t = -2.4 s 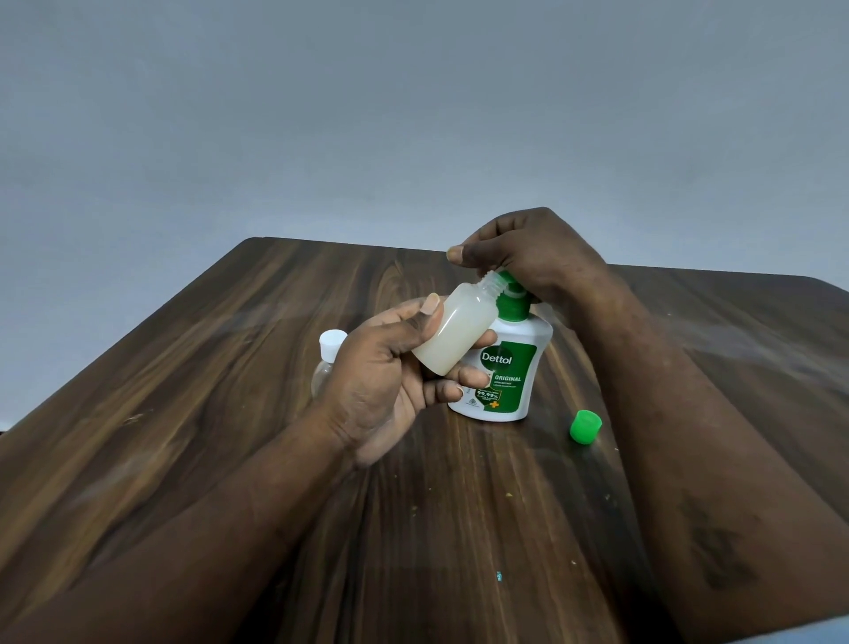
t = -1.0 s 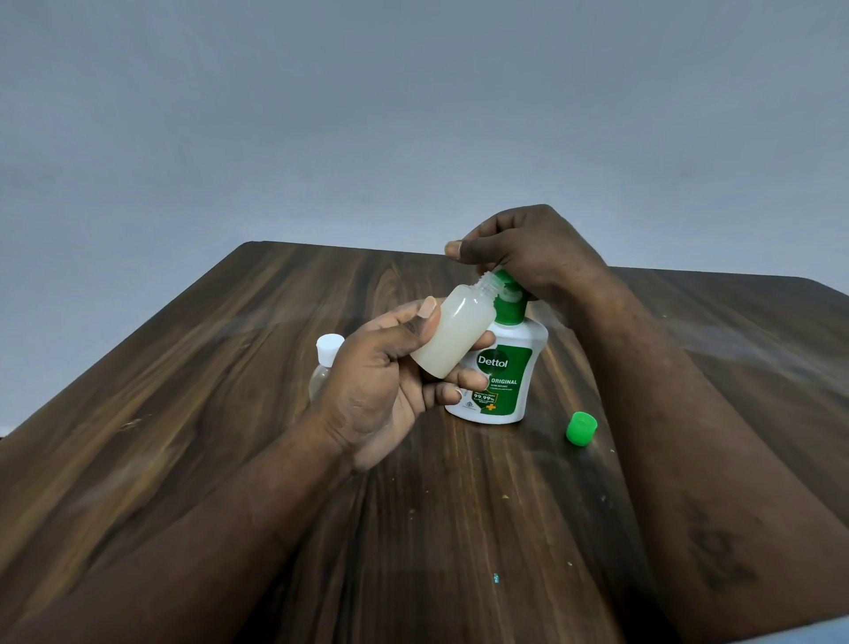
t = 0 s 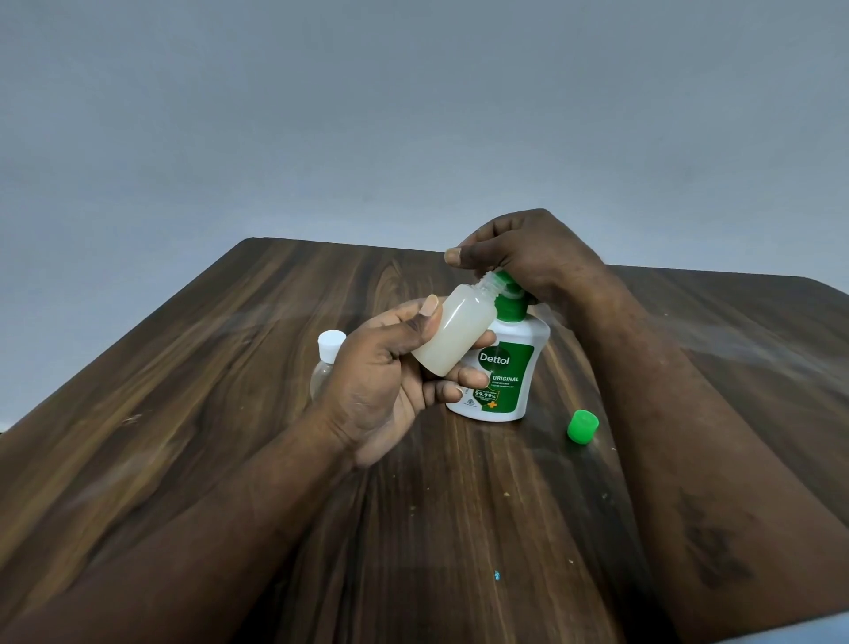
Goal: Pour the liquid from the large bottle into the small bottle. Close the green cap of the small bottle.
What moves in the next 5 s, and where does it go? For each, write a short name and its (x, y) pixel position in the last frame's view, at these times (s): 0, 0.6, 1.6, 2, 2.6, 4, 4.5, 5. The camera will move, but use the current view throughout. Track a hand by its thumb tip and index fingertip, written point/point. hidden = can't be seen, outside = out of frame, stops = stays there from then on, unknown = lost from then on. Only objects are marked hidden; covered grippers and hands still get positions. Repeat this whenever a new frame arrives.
small cloudy plastic bottle: (456, 328) (457, 329) (458, 327) (461, 329) (457, 329) (463, 380) (477, 448) (480, 456)
green bottle cap: (582, 426) (582, 426) (582, 426) (582, 426) (582, 426) (582, 426) (575, 427) (531, 378)
left hand: (433, 306)/(468, 310) (435, 309)/(469, 311) (432, 304)/(469, 309) (436, 307)/(472, 312) (438, 313)/(473, 311) (480, 400)/(456, 345) (502, 477)/(475, 419) (517, 493)/(477, 427)
right hand: (443, 254)/(462, 262) (441, 259)/(463, 264) (444, 254)/(462, 257) (446, 250)/(467, 256) (451, 233)/(470, 245) (555, 356)/(569, 367) (567, 436)/(580, 424) (526, 386)/(533, 371)

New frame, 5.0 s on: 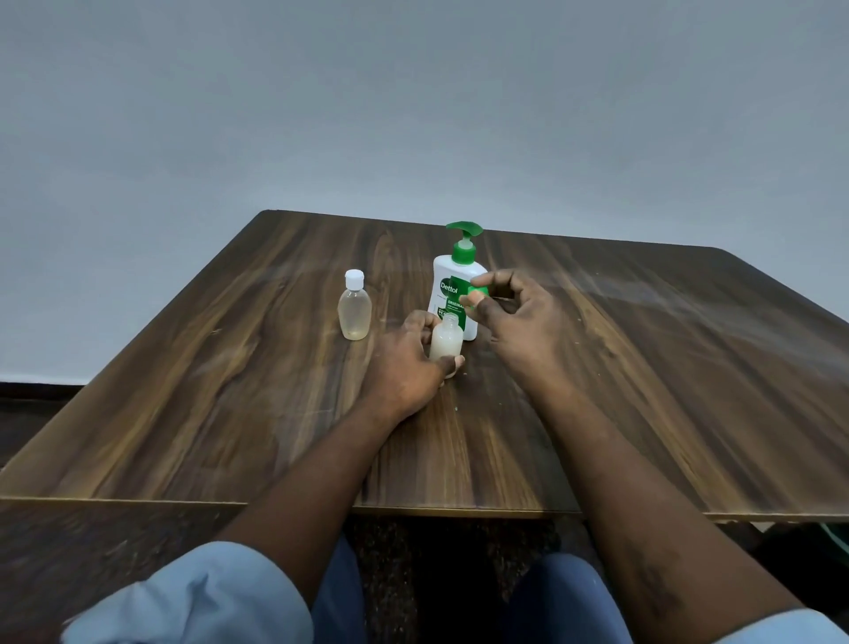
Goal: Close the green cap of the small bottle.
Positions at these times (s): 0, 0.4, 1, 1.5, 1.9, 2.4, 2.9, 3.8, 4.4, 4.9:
small cloudy plastic bottle: (447, 343) (445, 343) (444, 346) (445, 345) (446, 345) (444, 344) (445, 345) (446, 344) (407, 350) (304, 316)
green bottle cap: (476, 293) (447, 310) (451, 309) (452, 311) (449, 311) (448, 314) (448, 322) (451, 312) (409, 330) (303, 289)
left hand: (468, 360)/(446, 327) (463, 360)/(441, 323) (458, 356)/(440, 322) (461, 354)/(438, 316) (459, 354)/(438, 316) (460, 355)/(438, 317) (459, 354)/(439, 316) (458, 353)/(442, 315) (422, 356)/(402, 318) (319, 325)/(291, 291)
right hand: (473, 297)/(476, 287) (447, 312)/(460, 305) (436, 317)/(444, 300) (450, 320)/(450, 301) (439, 327)/(444, 293) (444, 316)/(446, 310) (423, 313)/(452, 302) (441, 326)/(446, 308) (399, 306)/(420, 287) (335, 289)/(346, 273)

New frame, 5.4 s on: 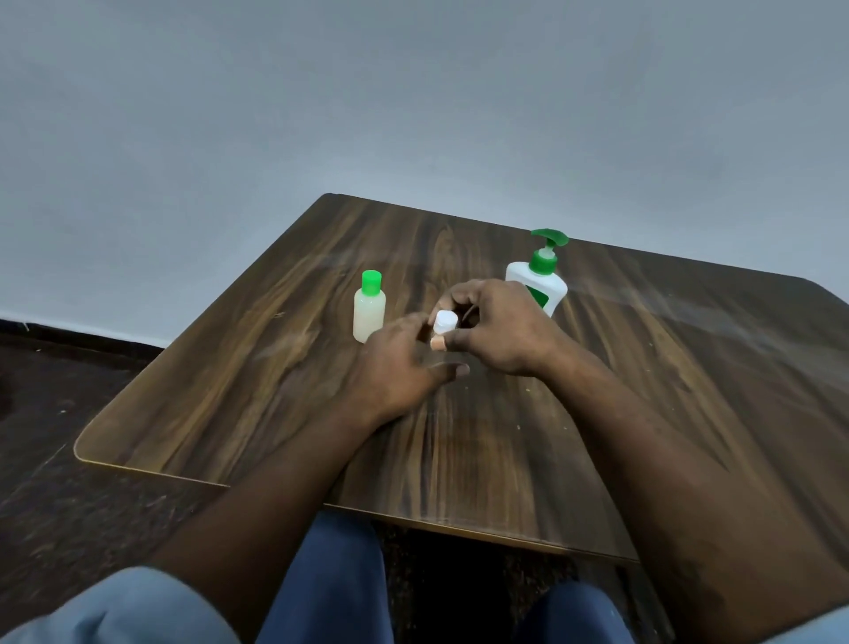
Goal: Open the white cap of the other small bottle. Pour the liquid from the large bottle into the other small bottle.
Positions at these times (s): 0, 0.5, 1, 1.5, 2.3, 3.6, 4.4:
small clear oval bottle: (435, 352) (444, 357) (442, 356) (443, 358) (408, 335) (488, 274) (510, 274)
left hand: (463, 365)/(441, 328) (450, 355)/(438, 361) (450, 352)/(437, 347) (449, 358)/(441, 354) (429, 338)/(407, 324) (507, 274)/(489, 246) (519, 272)/(516, 242)
right hand: (435, 344)/(442, 328) (431, 327)/(447, 320) (443, 336)/(434, 310) (426, 332)/(457, 325) (433, 322)/(434, 311) (570, 215)/(573, 221) (530, 280)/(540, 230)

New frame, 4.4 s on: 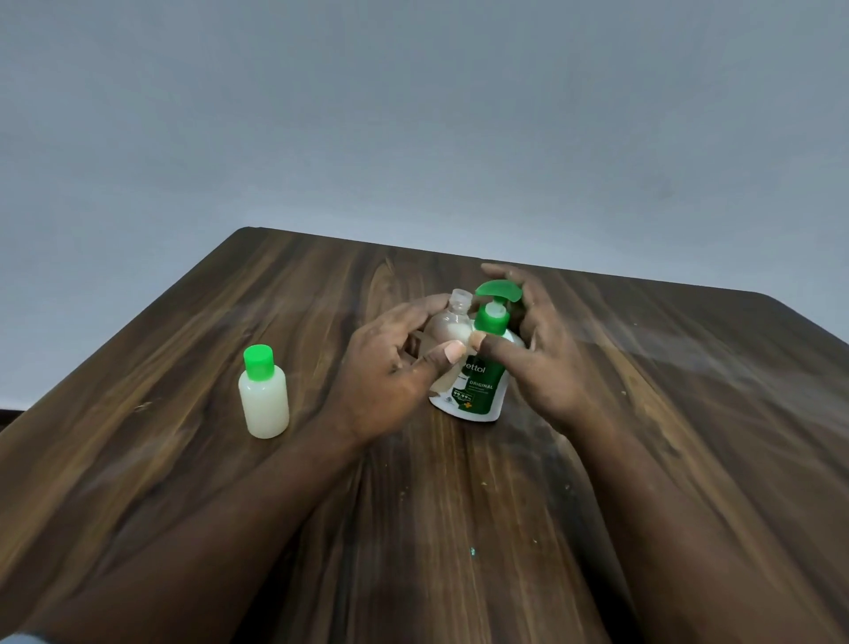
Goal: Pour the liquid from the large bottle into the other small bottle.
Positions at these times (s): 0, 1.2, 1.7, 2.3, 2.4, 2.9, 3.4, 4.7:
small clear oval bottle: (447, 339) (451, 330) (430, 312) (425, 319) stops
left hand: (458, 338)/(454, 294) (455, 327)/(449, 288) (410, 296)/(434, 295) (408, 303)/(437, 306) stops
right hand: (476, 341)/(483, 276) (457, 252)/(447, 251) (456, 262)/(442, 263) (453, 266)/(438, 264) (454, 268)/(437, 264) (452, 269)/(435, 267) stops

